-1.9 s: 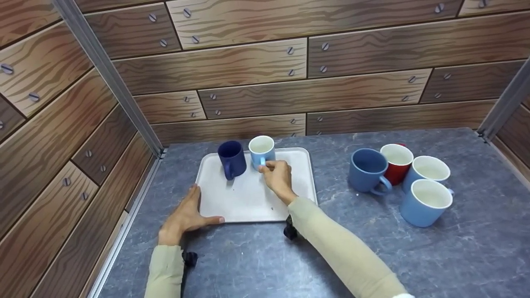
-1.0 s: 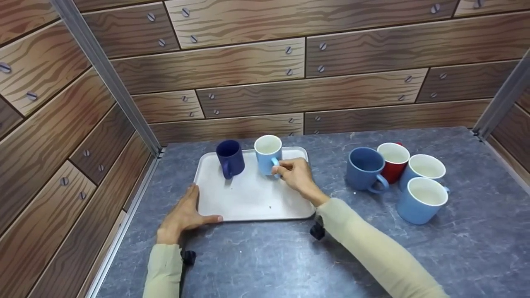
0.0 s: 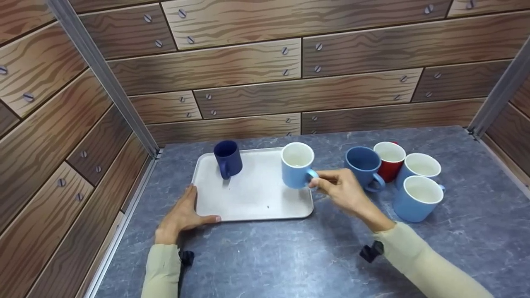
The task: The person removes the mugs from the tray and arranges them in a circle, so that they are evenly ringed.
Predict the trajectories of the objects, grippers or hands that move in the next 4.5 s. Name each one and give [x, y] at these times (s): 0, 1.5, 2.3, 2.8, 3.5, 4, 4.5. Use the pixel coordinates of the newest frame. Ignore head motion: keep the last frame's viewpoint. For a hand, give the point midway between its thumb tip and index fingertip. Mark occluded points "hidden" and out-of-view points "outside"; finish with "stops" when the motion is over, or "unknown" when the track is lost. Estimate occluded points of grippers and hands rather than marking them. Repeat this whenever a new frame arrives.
light blue mug with white interior: [297, 165] [356, 193] [362, 195] stops
right hand: [315, 183] [378, 208] [387, 206] [391, 198] [379, 185] [303, 176] [247, 174]

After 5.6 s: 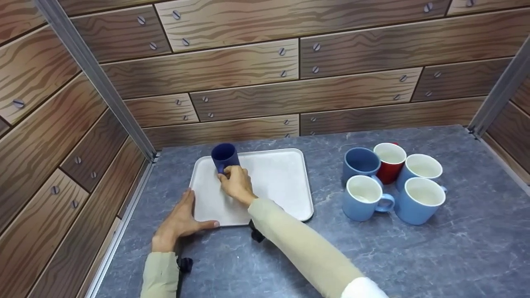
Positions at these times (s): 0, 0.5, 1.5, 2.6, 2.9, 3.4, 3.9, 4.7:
navy blue mug: [225, 159] [226, 159] [239, 162] [286, 179] [305, 189] [336, 201] [368, 214] [398, 218]
right hand: [229, 179] [231, 178] [253, 179] [308, 201] [328, 212] [366, 220] [407, 223] [434, 228]

